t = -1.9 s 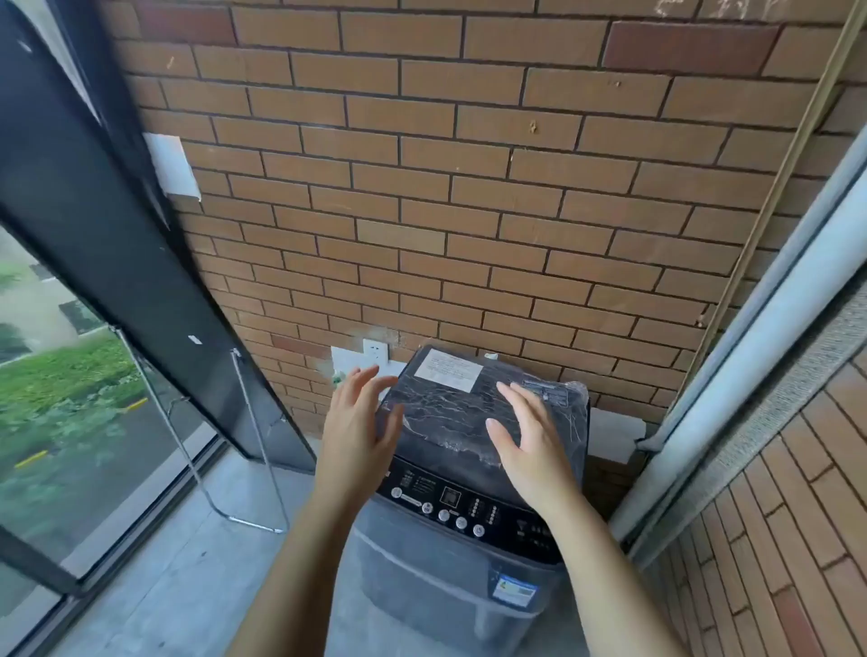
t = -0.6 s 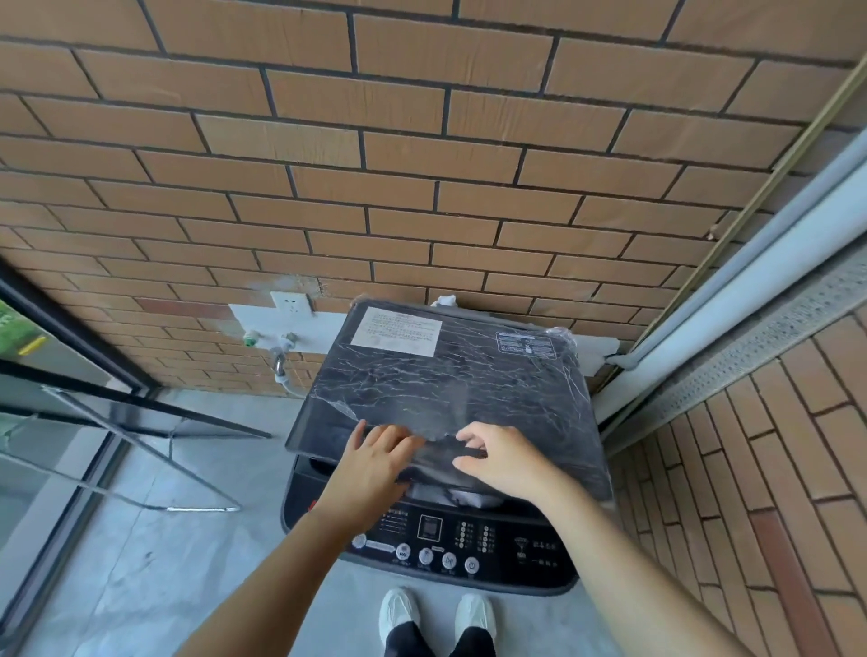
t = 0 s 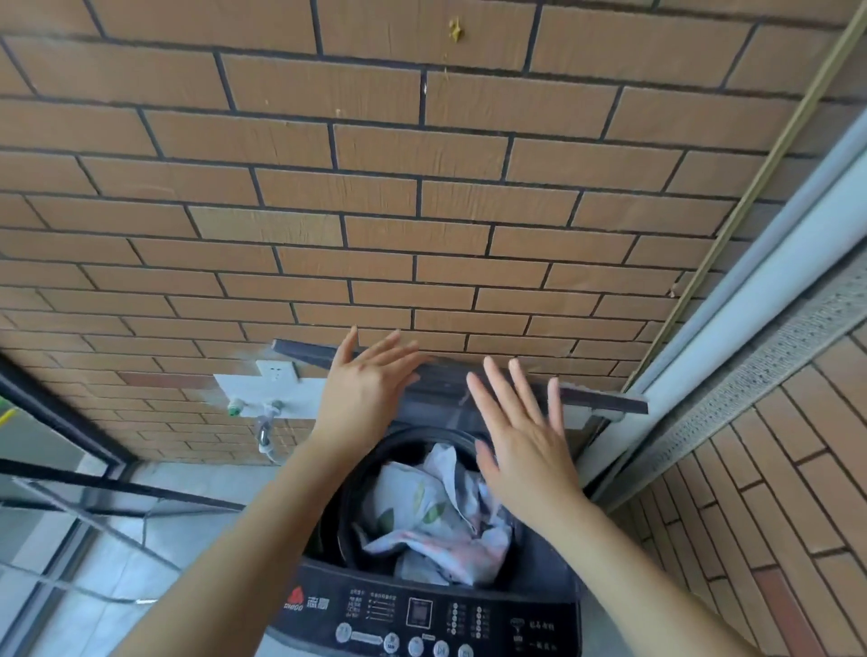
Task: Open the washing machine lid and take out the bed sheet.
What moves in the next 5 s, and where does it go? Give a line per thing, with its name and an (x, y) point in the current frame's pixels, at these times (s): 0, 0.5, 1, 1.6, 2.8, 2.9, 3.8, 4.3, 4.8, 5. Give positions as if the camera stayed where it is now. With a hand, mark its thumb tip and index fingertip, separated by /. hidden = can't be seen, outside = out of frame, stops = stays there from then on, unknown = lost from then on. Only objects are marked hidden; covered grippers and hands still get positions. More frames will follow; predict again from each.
dark translucent washing machine lid: (454, 385) (462, 316) (462, 314) (506, 341) stops
white floral bed sheet: (433, 522) (433, 522) (433, 522) (433, 522) (431, 520) (432, 513) (404, 423) (411, 281) (395, 282) (370, 302)
left hand: (412, 368)/(421, 352) (423, 301)/(438, 243) (431, 295)/(442, 235) (414, 478)/(415, 431) (412, 521)/(410, 514) (419, 513)/(413, 501) (420, 301)/(414, 291) (423, 320)/(420, 256) (372, 200)/(384, 173) (346, 131)/(357, 112)
right hand: (480, 442)/(473, 375) (495, 308)/(485, 248) (499, 297)/(484, 239) (476, 494)/(458, 441) (437, 534)/(444, 504) (441, 519)/(444, 489) (412, 380)/(417, 365) (412, 178)/(416, 153) (506, 176)/(494, 212) (522, 270)/(520, 275)

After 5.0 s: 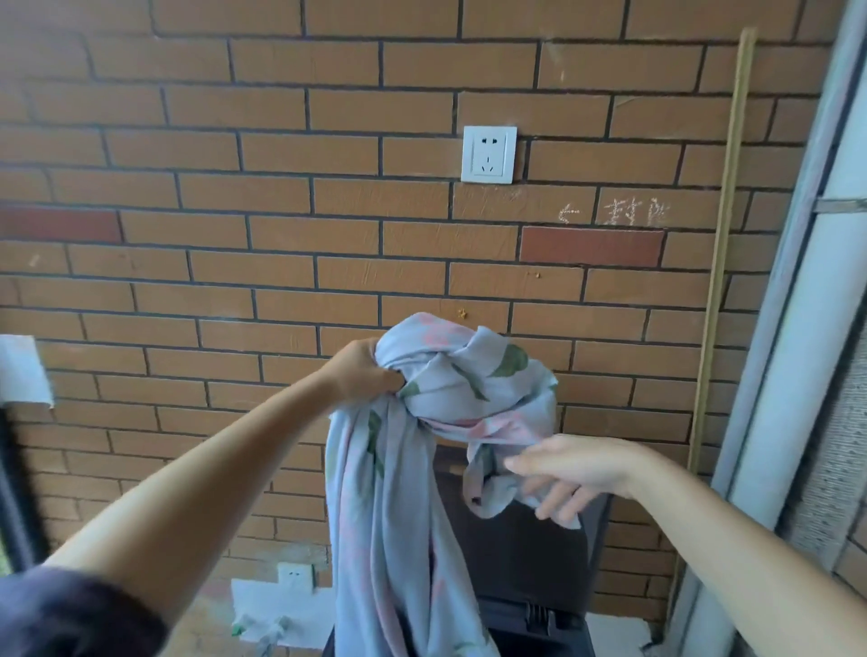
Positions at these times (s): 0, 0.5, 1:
white floral bed sheet: (406, 474) (443, 476) (468, 454)
left hand: (397, 379)/(404, 371) (414, 301)/(415, 275) (442, 499)/(420, 441)
right hand: (500, 461)/(507, 466) (422, 354)/(437, 312) (455, 296)/(474, 266)

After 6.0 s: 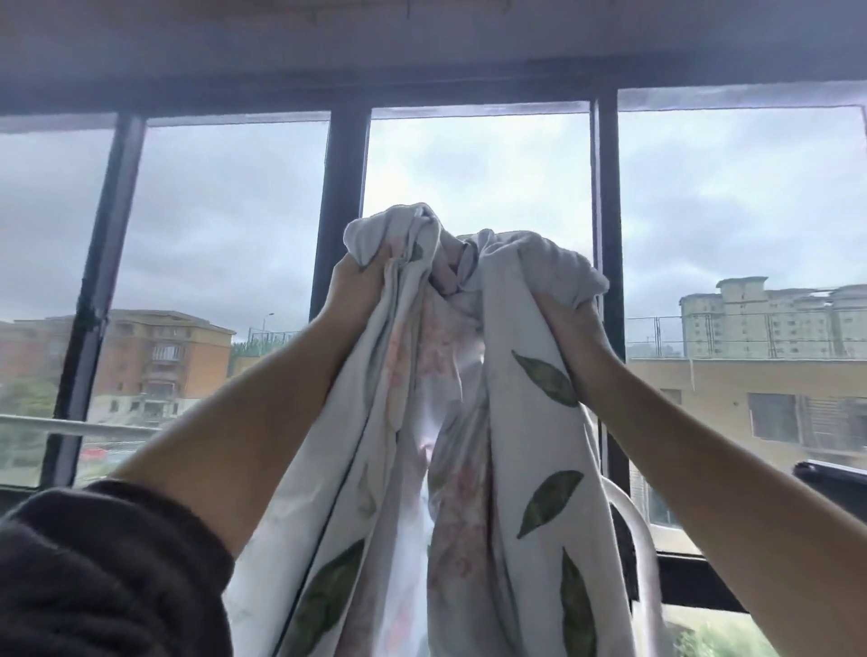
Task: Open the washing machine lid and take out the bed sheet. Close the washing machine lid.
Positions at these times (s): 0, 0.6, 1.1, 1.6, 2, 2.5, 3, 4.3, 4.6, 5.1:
white floral bed sheet: (440, 447) (455, 511) (465, 555) (431, 609) (405, 581) (412, 632) outside stops

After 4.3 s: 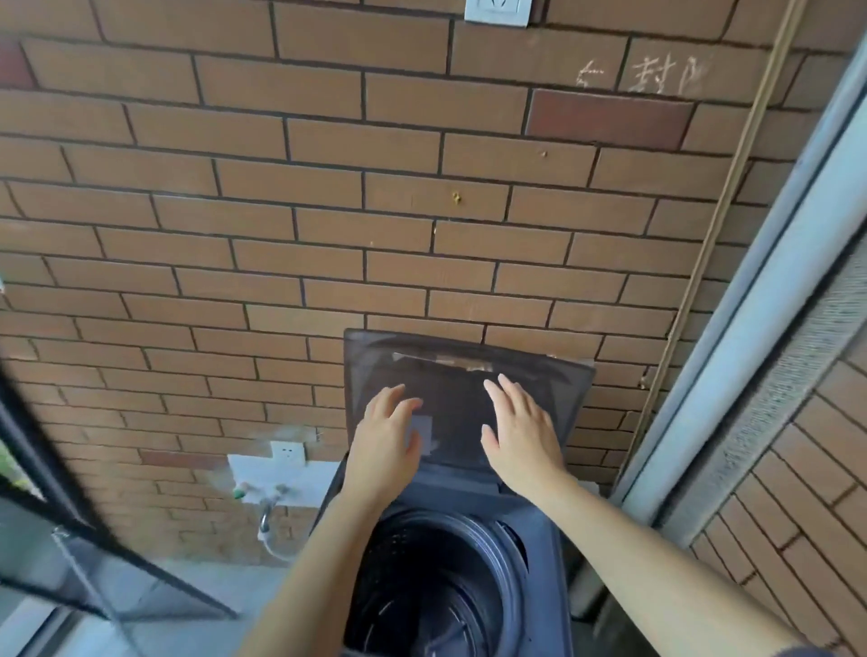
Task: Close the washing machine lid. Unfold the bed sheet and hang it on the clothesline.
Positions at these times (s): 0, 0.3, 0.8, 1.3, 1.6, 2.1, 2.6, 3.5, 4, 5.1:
dark translucent washing machine lid: (458, 406) (464, 393) (464, 412) (453, 485) (444, 511) (435, 540) (431, 541) outside hidden hidden
left hand: (408, 431)/(415, 399) (446, 365)/(456, 328) (441, 398)/(446, 368) (432, 485)/(431, 460) (424, 563)/(428, 512) (384, 638)/(411, 595) (403, 648)/(406, 609) outside unknown
right hand: (486, 420)/(489, 377) (505, 377)/(512, 335) (510, 386)/(506, 377) (494, 511)/(470, 474) (483, 585)/(462, 534) (475, 641)/(456, 621) (455, 635)/(449, 604) outside unknown

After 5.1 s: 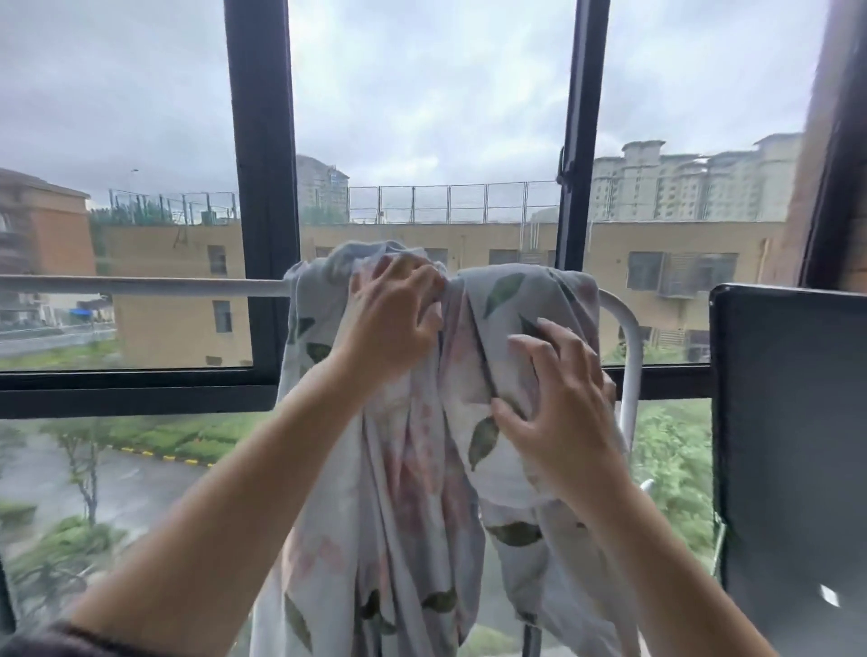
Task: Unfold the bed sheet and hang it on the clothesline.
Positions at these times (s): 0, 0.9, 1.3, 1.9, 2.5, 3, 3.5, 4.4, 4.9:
white floral bed sheet: (427, 454) (437, 427) (427, 417) (423, 415) (399, 429) (391, 451) (426, 434) (405, 433) (408, 450)
left hand: (435, 303)/(442, 282) (433, 301)/(412, 289) (436, 302)/(418, 289) (437, 304)/(420, 287) (431, 303)/(414, 289) (388, 270)/(392, 264) (414, 267)/(406, 272) (293, 252)/(296, 259) (371, 307)/(351, 282)
right hand: (493, 399)/(509, 336) (485, 254)/(496, 280) (510, 232)/(514, 255) (516, 272)/(523, 296) (480, 268)/(492, 303) (440, 333)/(456, 326) (580, 256)/(569, 248) (490, 270)/(502, 304) (507, 324)/(514, 288)

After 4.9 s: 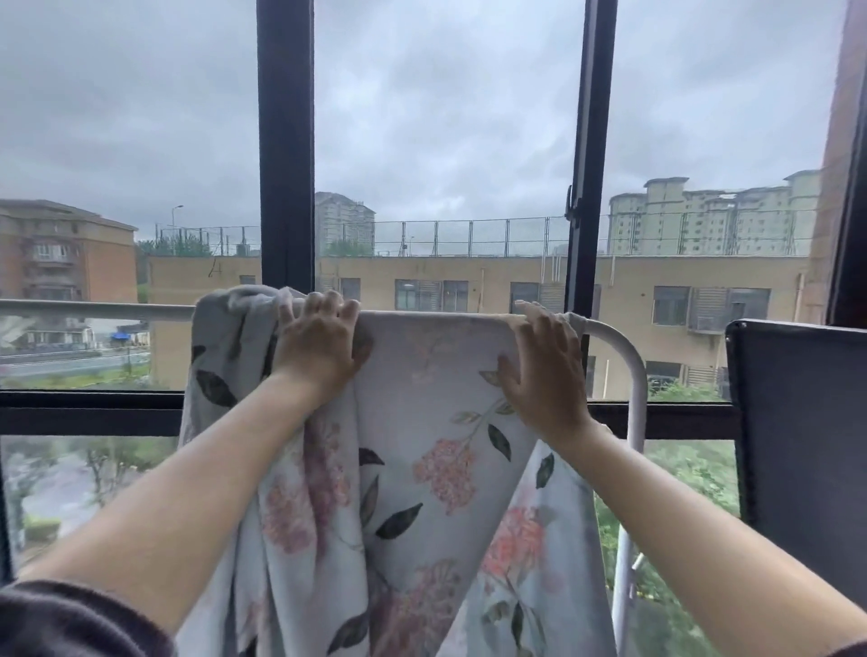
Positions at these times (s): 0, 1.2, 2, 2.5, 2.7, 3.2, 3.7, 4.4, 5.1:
white floral bed sheet: (400, 481) (427, 421) (436, 457) (397, 461) (372, 463) (335, 507) (339, 549) (284, 465) (242, 460)
left hand: (367, 335)/(350, 310) (248, 249)/(257, 275) (334, 322)/(330, 307) (257, 302)/(267, 307) (236, 302)/(241, 305) (260, 388)/(250, 314) (212, 452)/(219, 448) (160, 305)/(156, 311) (155, 296)/(130, 291)
right hand: (501, 355)/(507, 319) (573, 206)/(554, 200) (570, 291)/(581, 311) (432, 301)/(454, 328) (432, 301)/(453, 328) (427, 373)/(427, 326) (348, 495)/(357, 464) (229, 285)/(232, 311) (247, 303)/(261, 309)

